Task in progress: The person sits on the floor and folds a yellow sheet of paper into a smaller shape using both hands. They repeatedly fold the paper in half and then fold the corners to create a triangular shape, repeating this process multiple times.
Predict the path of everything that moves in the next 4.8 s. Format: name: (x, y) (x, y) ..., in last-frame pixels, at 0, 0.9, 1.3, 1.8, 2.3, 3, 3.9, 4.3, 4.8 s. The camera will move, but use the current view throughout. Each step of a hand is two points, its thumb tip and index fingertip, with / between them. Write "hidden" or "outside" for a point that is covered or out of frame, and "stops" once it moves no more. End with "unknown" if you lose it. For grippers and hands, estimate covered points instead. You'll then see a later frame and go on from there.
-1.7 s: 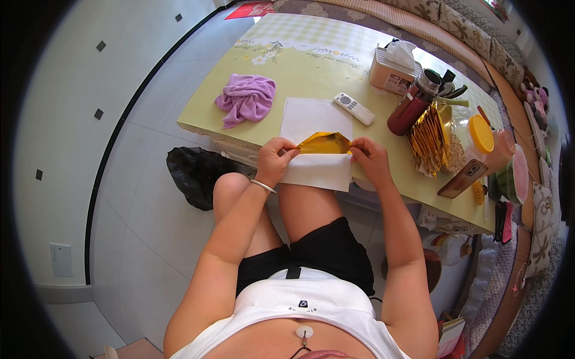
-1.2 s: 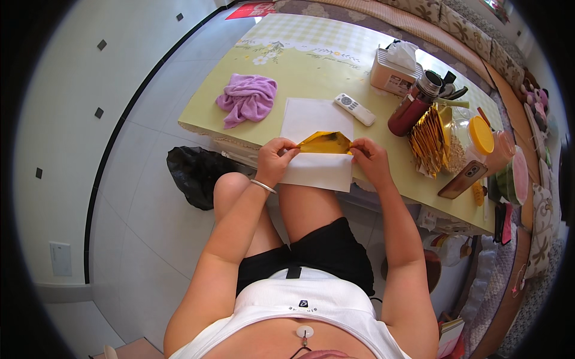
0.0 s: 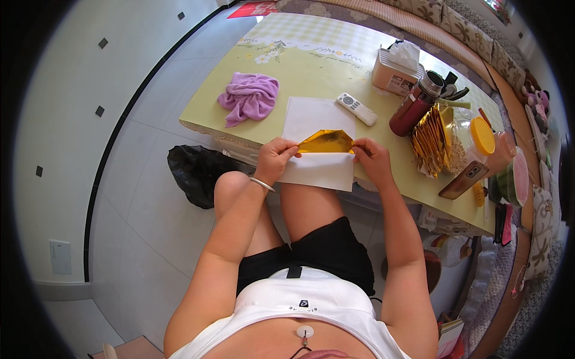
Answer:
gold foil paper sheet: (325, 142) (325, 143) (324, 144) (326, 144) (326, 144) (323, 144) (377, 115) (442, 119) (443, 121)
left hand: (296, 149)/(298, 147) (298, 148)/(298, 149) (298, 148)/(298, 150) (299, 150)/(297, 152) (299, 152)/(298, 152) (295, 151)/(293, 152) (346, 138)/(347, 137) (435, 138)/(432, 142) (439, 137)/(434, 146)
right hand: (353, 148)/(354, 146) (353, 150)/(353, 148) (352, 151)/(352, 149) (352, 150)/(353, 148) (352, 149)/(353, 145) (350, 149)/(350, 147) (353, 140)/(350, 142) (343, 149)/(343, 137) (348, 148)/(343, 141)

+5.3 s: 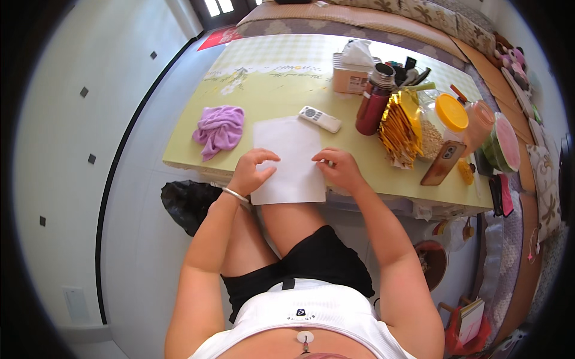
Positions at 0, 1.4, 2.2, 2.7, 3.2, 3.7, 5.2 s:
left hand: (274, 169)/(277, 158) (271, 151)/(270, 149) (271, 186)/(272, 177) (272, 162)/(263, 146) (274, 160)/(263, 145) (278, 164)/(282, 153) (267, 153)/(266, 152)
right hand: (319, 163)/(316, 160) (320, 164)/(320, 157) (328, 163)/(324, 160) (330, 161)/(338, 166) (328, 161)/(336, 167) (326, 162)/(335, 164) (327, 154)/(326, 150)

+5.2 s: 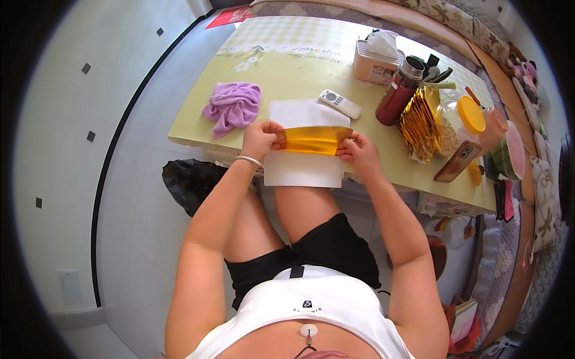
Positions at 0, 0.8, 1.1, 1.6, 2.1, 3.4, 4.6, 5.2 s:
gold foil paper sheet: (313, 140) (311, 148) (313, 149) (304, 149) (310, 151) (324, 145) (294, 142) (313, 134)
white paper sheets: (305, 164) (305, 164) (305, 164) (305, 164) (305, 164) (305, 164) (317, 160) (309, 152)
left hand: (283, 133)/(282, 132) (282, 145)/(274, 146) (283, 147)/(274, 147) (283, 145)/(279, 136) (295, 174)/(287, 143) (313, 151)/(311, 150) (282, 134)/(293, 123) (291, 184)/(297, 166)
right hand: (345, 140)/(343, 135) (343, 150)/(347, 153) (344, 150)/(348, 152) (327, 156)/(315, 149) (346, 166)/(334, 150) (339, 149)/(338, 147) (342, 169)/(338, 160) (331, 176)/(330, 170)

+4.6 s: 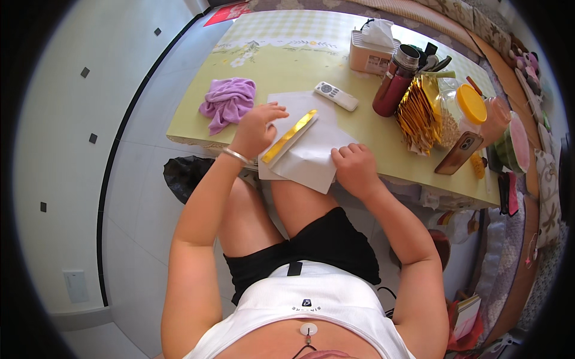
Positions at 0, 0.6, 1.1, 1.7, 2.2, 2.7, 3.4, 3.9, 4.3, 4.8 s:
gold foil paper sheet: (290, 136) (309, 127) (309, 136) (306, 133) (311, 131) (306, 130) (311, 133) (305, 121) (303, 120) (300, 117)
white paper sheets: (310, 154) (301, 146) (310, 161) stops
left hand: (277, 129)/(287, 117) (288, 179)/(294, 160) (284, 142)/(281, 145) (286, 137)/(281, 125) (323, 168)/(308, 132) (322, 173)/(313, 136) (293, 148)/(292, 131) (313, 146)/(310, 143) (315, 134)/(308, 137) (313, 130)/(307, 135)
right hand: (339, 163)/(334, 153) (328, 170)/(327, 163) (335, 135)/(340, 136) (326, 123)/(335, 123) (330, 120)/(338, 120) (317, 132)/(322, 109) (339, 150)/(337, 145) (332, 143)/(334, 141) (332, 128)/(336, 122) (311, 160)/(319, 126)

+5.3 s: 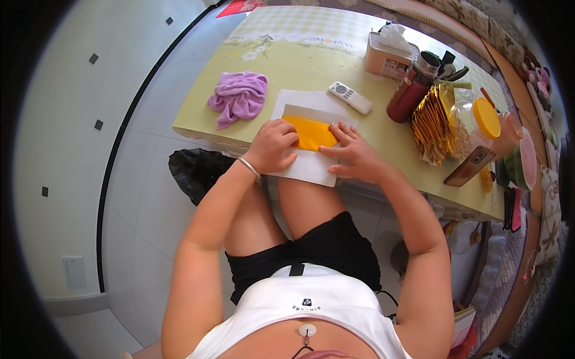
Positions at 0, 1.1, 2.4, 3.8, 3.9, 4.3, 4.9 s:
gold foil paper sheet: (313, 131) (314, 139) (322, 140) (314, 120) (314, 123) (314, 130) (330, 143)
left hand: (293, 153)/(297, 141) (298, 141)/(296, 124) (308, 134)/(307, 116) (284, 129)/(283, 130) (282, 130)/(282, 131) (283, 141)/(282, 134) (300, 154)/(298, 151)
right hand: (330, 169)/(322, 149) (319, 151)/(321, 144) (336, 129)/(323, 109) (349, 126)/(349, 123) (350, 128)/(349, 126) (350, 137)/(348, 134) (366, 143)/(362, 144)

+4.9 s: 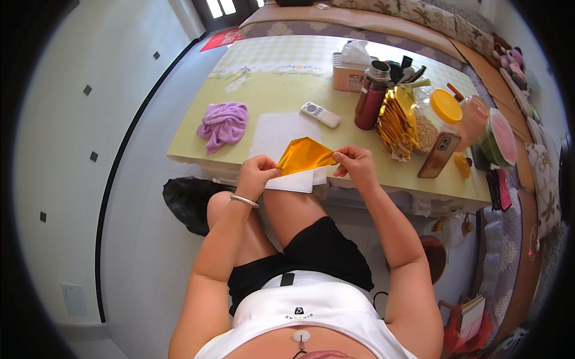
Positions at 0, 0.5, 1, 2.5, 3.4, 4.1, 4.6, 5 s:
gold foil paper sheet: (305, 156) (401, 103) (408, 103) stops
left hand: (279, 168)/(277, 167) (393, 127)/(390, 128) (375, 136)/(371, 140) (260, 153)/(254, 145) (299, 180)/(293, 150) (262, 152)/(258, 139) (261, 144)/(260, 140) (260, 146)/(260, 145)
right hand: (337, 152)/(333, 153) (358, 154)/(356, 153) (353, 162)/(354, 151) (315, 132)/(324, 136) (315, 133)/(324, 131) (322, 149)/(326, 133) (317, 140)/(323, 129) (321, 136)/(320, 135)

